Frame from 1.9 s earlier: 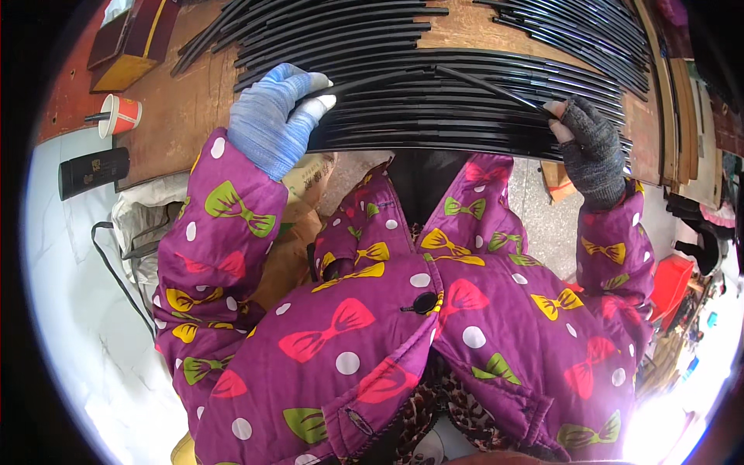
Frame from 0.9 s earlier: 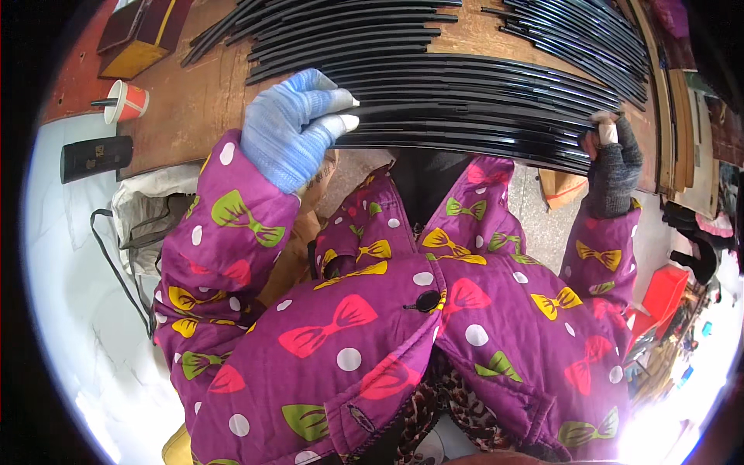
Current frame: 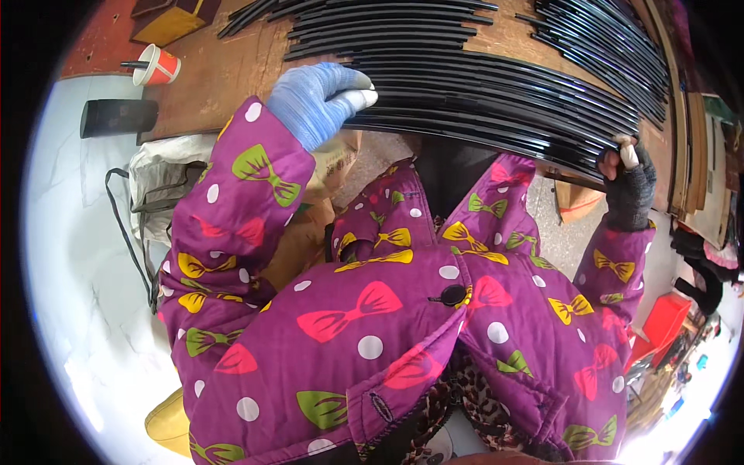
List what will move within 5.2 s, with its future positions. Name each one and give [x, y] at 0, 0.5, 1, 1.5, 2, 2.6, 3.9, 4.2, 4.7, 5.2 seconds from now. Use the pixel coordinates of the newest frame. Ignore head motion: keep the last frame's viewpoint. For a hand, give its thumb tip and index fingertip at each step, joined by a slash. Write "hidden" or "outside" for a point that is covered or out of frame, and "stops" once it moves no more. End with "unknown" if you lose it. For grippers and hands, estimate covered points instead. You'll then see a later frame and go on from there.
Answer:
thick black tube: [389, 93] [399, 97] [430, 111] [424, 112] [427, 110] [430, 99] hidden hidden hidden hidden
thin black rod: [541, 120] [538, 126] [543, 135] [555, 139] [561, 140] [569, 134] hidden hidden hidden hidden
thick black tube: hidden hidden hidden hidden hidden hidden [381, 50] [391, 67] [397, 91] [394, 89]
thin black rod: hidden hidden hidden hidden hidden hidden [577, 93] [568, 113] [544, 117] [552, 117]
left hand: [364, 95]/[364, 84] [366, 107]/[370, 87] [356, 107]/[356, 97] [353, 106]/[356, 98] [337, 104]/[343, 95] [345, 90]/[345, 81] [364, 60]/[362, 41] [374, 76]/[376, 54] [397, 99]/[405, 78] [382, 94]/[388, 79]
right hand: [632, 151]/[620, 137] [626, 153]/[616, 142] [629, 157]/[619, 146] [638, 164]/[632, 149] [649, 168]/[638, 149] [659, 161]/[659, 160] [597, 110]/[596, 94] [582, 125]/[580, 109] [559, 125]/[556, 107] [633, 129]/[628, 118]

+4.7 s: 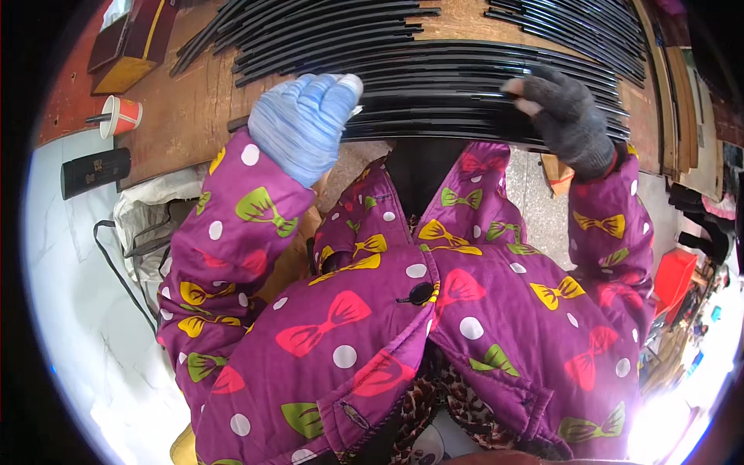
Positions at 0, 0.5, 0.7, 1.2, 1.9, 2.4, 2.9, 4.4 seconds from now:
thick black tube: [343, 99] [341, 97] [356, 102] [331, 109] [348, 100] [359, 105] [376, 106] hidden
thin black rod: [506, 96] [520, 93] [517, 101] [477, 107] [497, 90] [513, 104] [561, 118] hidden
left hand: [345, 106]/[348, 84] [329, 105]/[333, 88] [348, 111]/[350, 94] [381, 116]/[388, 93] [290, 117]/[292, 104] [297, 122]/[302, 110] [279, 120]/[281, 112] [315, 86]/[314, 67]
right hand: [524, 102]/[517, 84] [610, 94]/[603, 82] [604, 112]/[591, 100] [523, 105]/[501, 96] [588, 94]/[574, 88] [601, 111]/[586, 102] [645, 142]/[640, 135] [546, 97]/[541, 76]

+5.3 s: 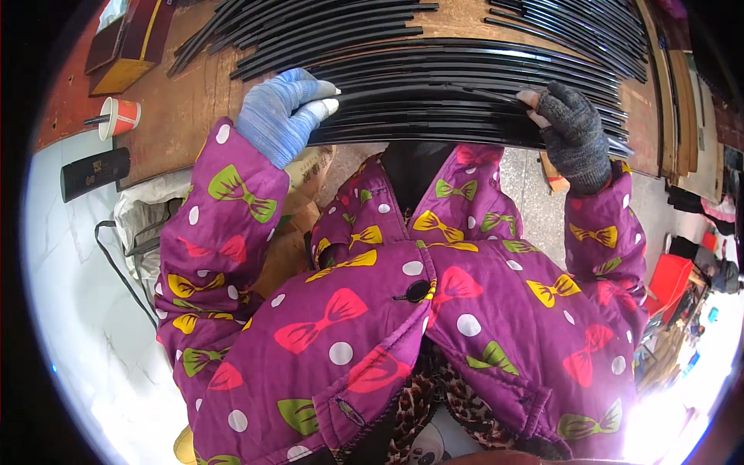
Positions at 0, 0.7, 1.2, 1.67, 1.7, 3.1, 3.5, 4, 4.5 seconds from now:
thick black tube: [343, 96] [341, 99] [346, 97] [367, 102] [370, 101] hidden hidden hidden hidden
thin black rod: [523, 102] [524, 100] [494, 92] [517, 106] [519, 107] hidden hidden hidden hidden
thick black tube: hidden hidden hidden hidden hidden [336, 52] [335, 54] [332, 75] [337, 79]
thin black rod: hidden hidden hidden hidden hidden [556, 40] [536, 52] [535, 73] [528, 82]
left hand: [330, 106]/[334, 92] [315, 114]/[323, 98] [317, 109]/[316, 92] [310, 113]/[312, 104] [313, 111]/[316, 102] [311, 62]/[306, 44] [301, 71]/[303, 58] [314, 87]/[315, 71] [319, 88]/[320, 70]
right hand: [537, 111]/[527, 92] [618, 112]/[605, 103] [588, 103]/[562, 88] [612, 120]/[593, 107] [613, 122]/[594, 108] [564, 39]/[559, 26] [557, 65]/[553, 48] [554, 87]/[548, 71] [545, 90]/[539, 74]

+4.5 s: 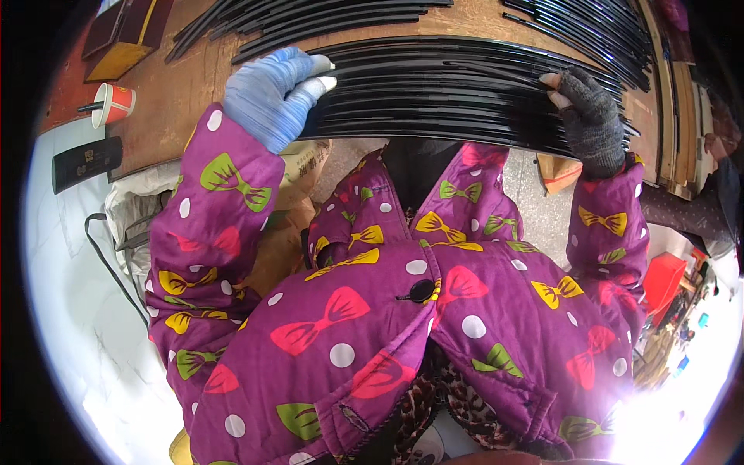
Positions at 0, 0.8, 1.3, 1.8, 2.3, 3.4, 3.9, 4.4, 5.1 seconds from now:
thick black tube: [343, 72] [362, 87] [340, 84] [355, 89] [349, 89] [362, 99] [368, 96] [371, 112] [363, 108]
thin black rod: [537, 85] [507, 91] [505, 86] [513, 93] [515, 91] [495, 96] [494, 96] [503, 105] [558, 114]
left hand: [324, 81]/[326, 62] [347, 97]/[353, 75] [318, 93]/[319, 75] [340, 96]/[342, 71] [331, 100]/[336, 83] [315, 110]/[318, 96] [312, 112]/[320, 92] [317, 127]/[318, 122] [257, 123]/[261, 115]
right hand: [554, 95]/[549, 78] [565, 91]/[552, 80] [600, 104]/[578, 89] [602, 108]/[584, 97] [606, 108]/[590, 97] [591, 108]/[573, 97] [589, 114]/[570, 101] [583, 110]/[569, 100] [650, 138]/[640, 135]

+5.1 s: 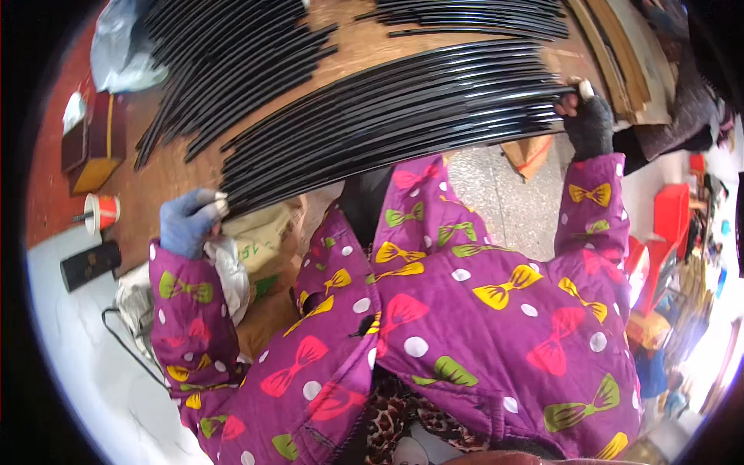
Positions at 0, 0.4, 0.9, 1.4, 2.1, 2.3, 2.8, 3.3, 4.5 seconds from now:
thick black tube: hidden hidden hidden [250, 119] [265, 136] [282, 148] [271, 157] [282, 159] [280, 157]
thin black rod: hidden hidden hidden [463, 27] [446, 80] [425, 95] [437, 93] [403, 110] [430, 103]
left hand: [219, 205]/[221, 197] [221, 192]/[222, 184] [226, 140]/[225, 133] [242, 127]/[234, 109] [250, 148]/[251, 134] [277, 154]/[280, 141] [262, 170]/[260, 152] [274, 173]/[273, 153] [241, 185]/[241, 168]
right hand: [588, 83]/[577, 85] [585, 88]/[575, 80] [502, 37]/[503, 25] [481, 33]/[471, 18] [468, 84]/[458, 72] [444, 96]/[430, 85] [523, 59]/[509, 52] [463, 87]/[450, 85] [518, 80]/[504, 77]

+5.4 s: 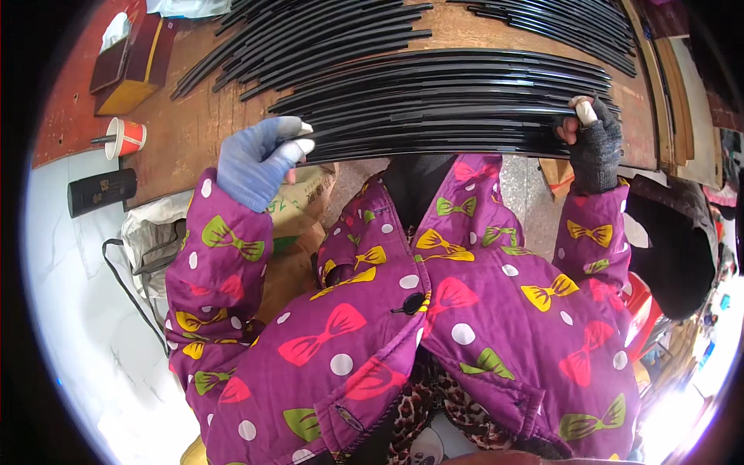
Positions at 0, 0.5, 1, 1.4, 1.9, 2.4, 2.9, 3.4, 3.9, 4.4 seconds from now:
thick black tube: [355, 124] [381, 132] [368, 132] hidden hidden hidden hidden hidden hidden hidden
thin black rod: [494, 110] [515, 119] [544, 118] hidden hidden hidden hidden hidden hidden hidden
thick black tube: hidden hidden hidden hidden [324, 72] [320, 67] [327, 86] [345, 96] [352, 109] [343, 121]
thin black rod: hidden hidden hidden hidden hidden [564, 47] [529, 84] [519, 104] [484, 103] [520, 111]
left hand: [303, 145]/[306, 135] [301, 140]/[306, 134] [278, 141]/[279, 136] [286, 110]/[282, 97] [321, 79]/[309, 63] [321, 77]/[317, 55] [324, 94]/[317, 72] [333, 105]/[335, 88] [355, 114]/[358, 98] [329, 130]/[335, 115]
right hand: [585, 106]/[575, 103] [592, 118]/[581, 110] [639, 128]/[632, 124] [609, 85]/[613, 86] [571, 48]/[564, 24] [570, 49]/[556, 26] [535, 92]/[526, 73] [523, 112]/[517, 93] [483, 113]/[475, 96] [612, 114]/[596, 106]

